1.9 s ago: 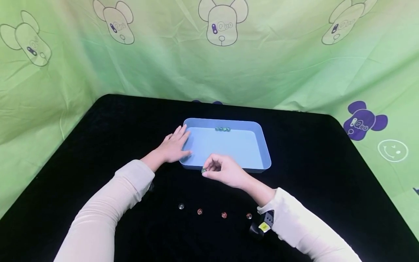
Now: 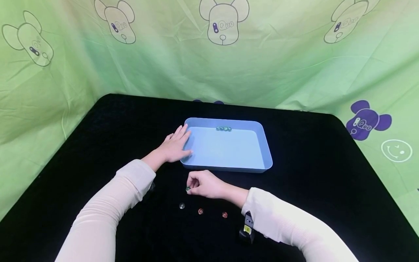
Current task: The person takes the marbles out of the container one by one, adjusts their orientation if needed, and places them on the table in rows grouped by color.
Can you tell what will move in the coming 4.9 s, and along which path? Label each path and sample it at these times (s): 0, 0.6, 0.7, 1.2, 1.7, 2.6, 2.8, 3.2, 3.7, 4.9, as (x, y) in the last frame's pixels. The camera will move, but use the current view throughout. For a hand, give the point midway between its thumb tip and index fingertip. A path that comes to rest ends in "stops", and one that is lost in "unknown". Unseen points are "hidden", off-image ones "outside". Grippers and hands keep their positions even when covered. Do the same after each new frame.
right hand: (200, 190) (197, 190) (197, 189) (202, 186) (207, 178) (216, 159) (219, 155) (226, 146) (232, 136) (243, 121)

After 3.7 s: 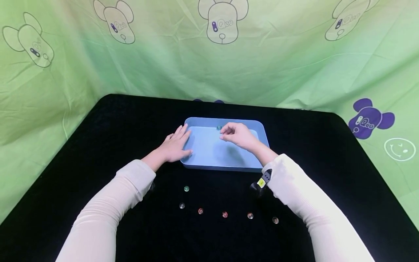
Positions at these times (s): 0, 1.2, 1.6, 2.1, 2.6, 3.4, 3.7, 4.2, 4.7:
right hand: (232, 135) (243, 120) (244, 122) (242, 127) (241, 129) (244, 132) (245, 132) (243, 128) (237, 127)

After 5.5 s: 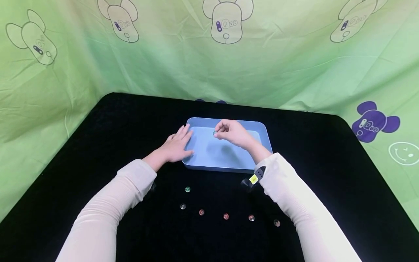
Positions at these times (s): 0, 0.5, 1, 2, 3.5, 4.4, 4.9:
green glass marble: (215, 134) (210, 141) (208, 151) (207, 179) (202, 191) stops
right hand: (226, 133) (221, 142) (218, 152) (218, 180) (213, 190) (215, 185) (216, 176)

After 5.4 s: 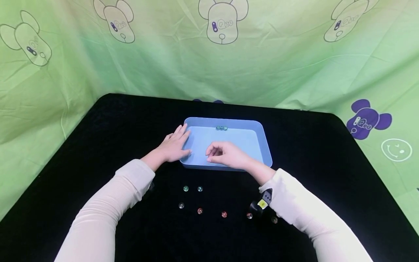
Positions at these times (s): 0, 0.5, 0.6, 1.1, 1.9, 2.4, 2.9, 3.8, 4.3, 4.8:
right hand: (218, 158) (226, 143) (227, 141) (233, 133) (237, 127) stops

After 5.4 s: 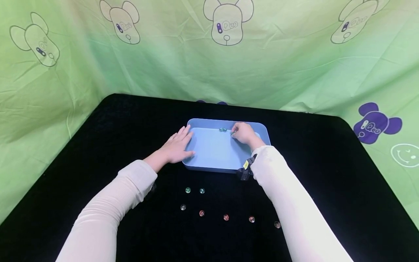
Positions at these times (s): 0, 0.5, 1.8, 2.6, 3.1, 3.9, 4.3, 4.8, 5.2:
green glass marble: (232, 135) (231, 136) (225, 145) (225, 158) (224, 167) (223, 176) (223, 184) (225, 189) (225, 191)
right hand: (243, 134) (243, 135) (236, 145) (236, 159) (235, 168) (234, 178) (234, 185) (236, 190) (236, 191)

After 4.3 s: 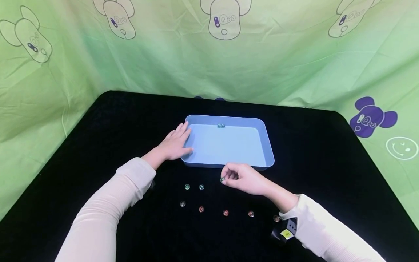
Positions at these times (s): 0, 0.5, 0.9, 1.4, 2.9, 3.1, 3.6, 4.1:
green glass marble: (223, 180) (224, 185) (225, 187) (223, 190) stops
right hand: (234, 181) (235, 186) (235, 187) (234, 189) (235, 184) (234, 179) (238, 159) (239, 148)

